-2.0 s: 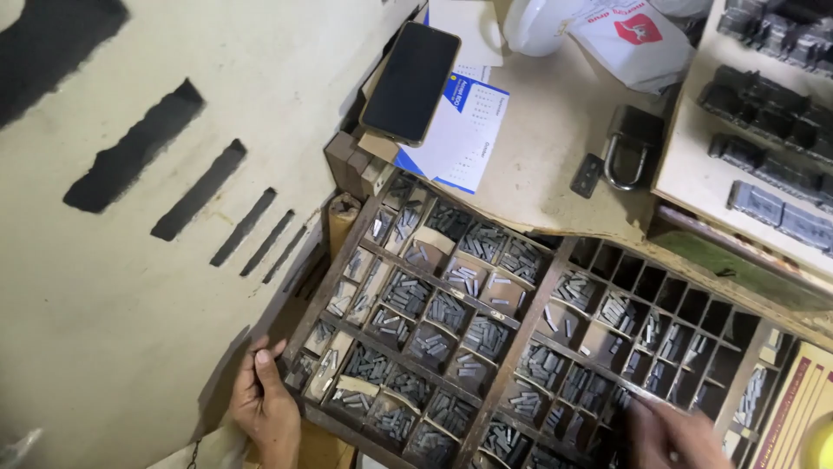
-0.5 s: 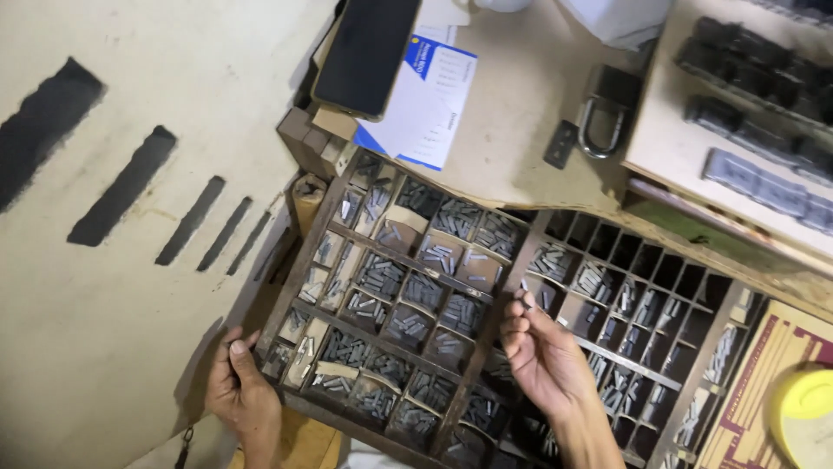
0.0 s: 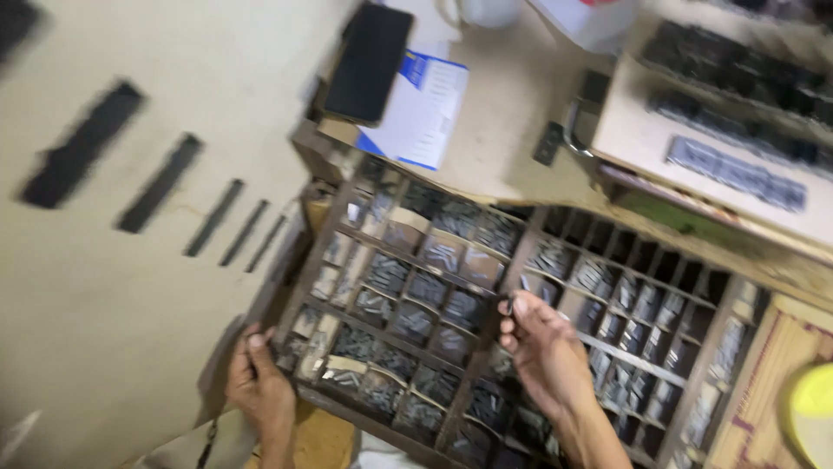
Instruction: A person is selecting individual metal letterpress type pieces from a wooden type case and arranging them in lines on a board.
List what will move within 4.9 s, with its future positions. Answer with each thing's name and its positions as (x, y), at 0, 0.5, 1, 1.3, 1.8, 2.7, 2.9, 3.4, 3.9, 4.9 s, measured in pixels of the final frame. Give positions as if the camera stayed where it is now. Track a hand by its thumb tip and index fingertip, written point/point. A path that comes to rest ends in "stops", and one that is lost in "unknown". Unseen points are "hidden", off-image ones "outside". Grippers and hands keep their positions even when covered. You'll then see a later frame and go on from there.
wooden type case: (553, 358) (553, 358) (553, 358) (553, 358) (553, 358) (553, 358) (553, 358) (553, 358) (561, 367) (574, 331)
left hand: (252, 339)/(255, 326) (259, 338)/(259, 325) (262, 341)/(263, 328) (263, 340)/(265, 330) (265, 342)/(268, 329) (265, 334)/(267, 324) (265, 333)/(267, 324) (269, 323)/(272, 310) (268, 312)/(276, 303) (271, 297)/(282, 295)
right hand: (516, 306)/(510, 295) (479, 257)/(474, 244) (479, 235)/(485, 226) (482, 226)/(498, 249) (508, 238)/(511, 238) (425, 221)/(427, 215) (434, 219)/(428, 222) (417, 237)/(424, 214) outside outside

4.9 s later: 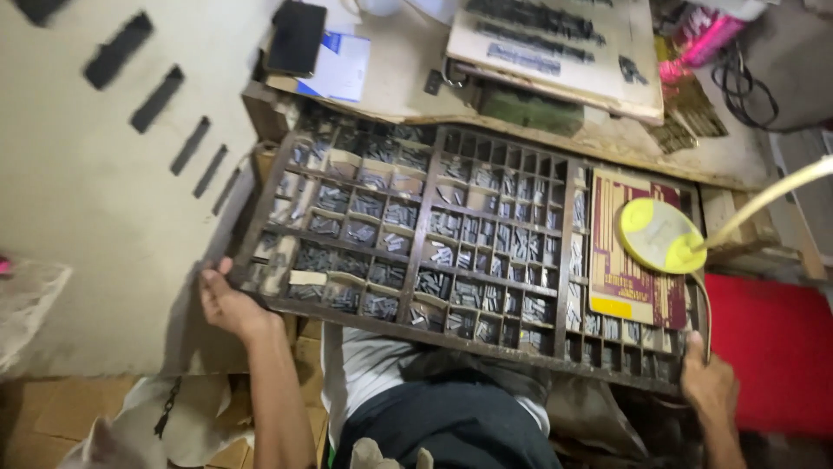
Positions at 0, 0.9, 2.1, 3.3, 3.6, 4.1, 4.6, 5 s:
wooden type case: (475, 248) (483, 237) (465, 219) stops
short line of metal type: (547, 65) (547, 65) (547, 65) (547, 65) (547, 65) (547, 65) (540, 64) (562, 75)
left hand: (214, 269)/(224, 267) (205, 253)/(212, 242) (328, 272)/(337, 255) (316, 264)/(321, 268) (296, 250)/(292, 246) (285, 254)/(282, 244) stops
right hand: (697, 333)/(699, 366) (716, 322)/(722, 359) (583, 280)/(585, 269) (435, 295)/(431, 276) (476, 274)/(472, 260) (559, 66)/(555, 60) (531, 73)/(535, 64) (556, 82)/(554, 75)

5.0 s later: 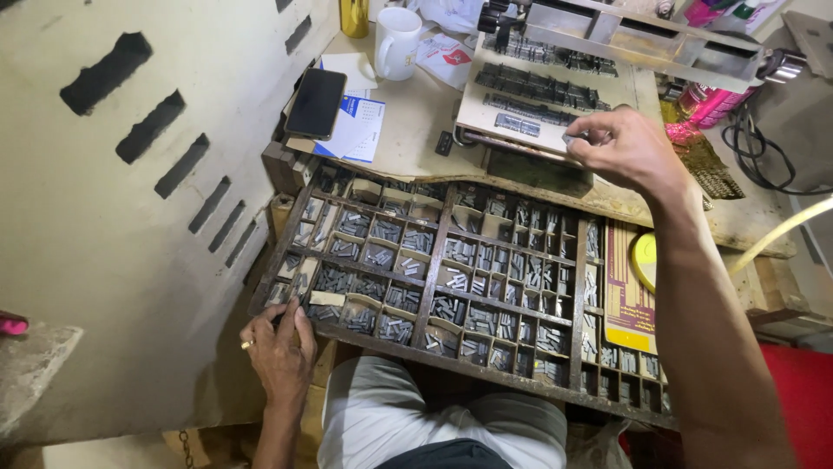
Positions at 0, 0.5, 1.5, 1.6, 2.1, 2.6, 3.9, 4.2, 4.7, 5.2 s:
short line of metal type: (571, 139) (580, 137) (434, 352) (435, 351) (427, 355) (394, 355) (373, 349) (349, 350) (334, 341) (388, 342)
left hand: (295, 309)/(294, 298) (339, 308)/(331, 290) (435, 356)/(445, 339) (436, 360)/(441, 342) (434, 366)/(439, 352) (400, 362)/(407, 356) (381, 350)/(387, 342) (363, 352)/(372, 342) (350, 346)/(361, 337) (399, 351)/(402, 334)
right hand: (566, 144)/(564, 136) (575, 148)/(587, 136) (444, 364)/(449, 342) (446, 366)/(449, 347) (444, 372)/(445, 358) (474, 355)/(473, 345) (441, 306)/(444, 303) (360, 230)/(360, 232) (384, 217)/(380, 217) (411, 354)/(408, 336)

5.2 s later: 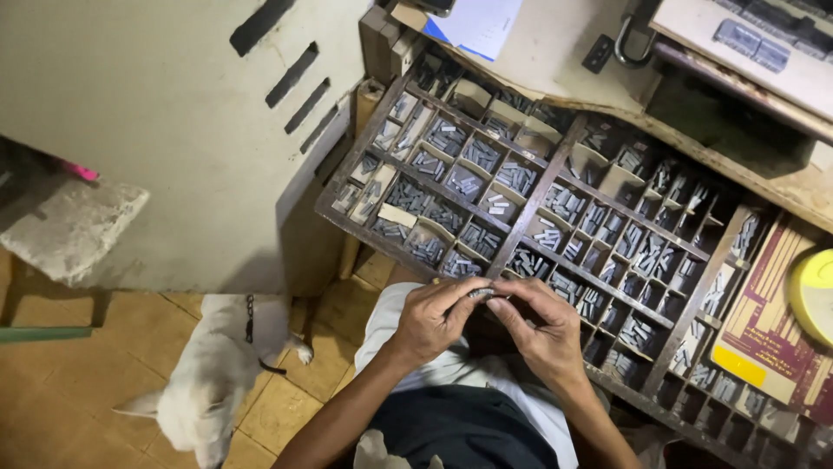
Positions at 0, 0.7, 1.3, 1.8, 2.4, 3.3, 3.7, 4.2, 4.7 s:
short line of metal type: (480, 293) (482, 297) (442, 277) (441, 281) (455, 288) (502, 319) (504, 325) (501, 324) (442, 275)
left hand: (476, 294)/(485, 278) (480, 297)/(490, 285) (445, 283)/(454, 270) (444, 282)/(453, 275) (461, 294)/(470, 280) (502, 318)/(516, 303) (501, 324)/(512, 304) (500, 325)/(511, 308) (441, 285)/(445, 260)
right hand: (491, 304)/(493, 284) (489, 302)/(492, 293) (487, 174)/(482, 175) (499, 209)/(510, 183) (526, 287)/(554, 256) (533, 339)/(533, 326) (506, 333)/(513, 317) (513, 329)/(515, 320) (508, 298)/(505, 289)

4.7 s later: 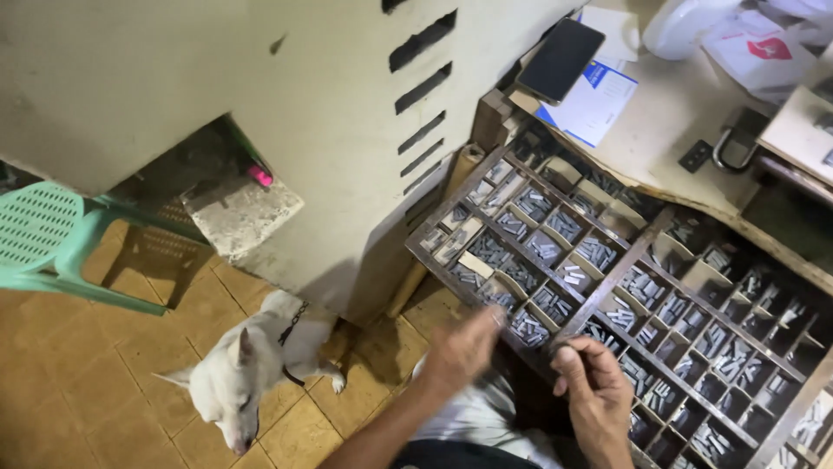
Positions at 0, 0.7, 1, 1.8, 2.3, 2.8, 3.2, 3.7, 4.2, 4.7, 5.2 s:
short line of metal type: (500, 318) (444, 253) (457, 271) (557, 351) (535, 322) (517, 286) stops
left hand: (496, 328)/(504, 305) (443, 263)/(444, 249) (459, 279)/(460, 262) (559, 353)/(575, 336) (539, 324)/(549, 310) (509, 289)/(516, 271) (511, 287)/(518, 271) stops
right hand: (562, 355)/(559, 346) (580, 185)/(580, 182) (597, 272)/(588, 277) (573, 351)/(605, 324) (574, 302)/(575, 294) (591, 267)/(573, 248) (579, 266)/(564, 225) (610, 268)/(590, 248) (573, 271)/(572, 234) (572, 259)/(558, 226) (567, 275)/(555, 252)

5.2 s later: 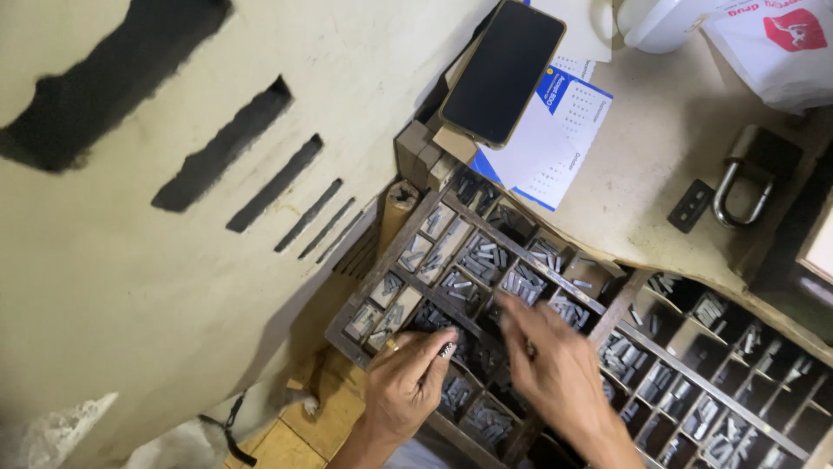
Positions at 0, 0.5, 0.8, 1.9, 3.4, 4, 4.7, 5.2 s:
short line of metal type: (446, 349) (488, 394) (510, 417) (540, 441) (446, 294) (440, 290) (506, 398) (495, 389)
left hand: (449, 352)/(451, 330) (503, 426)/(526, 397) (497, 422)/(513, 406) (525, 446)/(542, 440) (447, 294)/(451, 284) (441, 291)/(444, 280) (513, 404)/(519, 388) (498, 398)/(503, 381)
right hand: (511, 326)/(495, 296) (519, 435)/(512, 417) (519, 438)/(527, 413) (558, 453)/(559, 443) (667, 455)/(674, 449) (589, 444)/(596, 439) (607, 459)/(654, 447) (610, 461)/(639, 447)

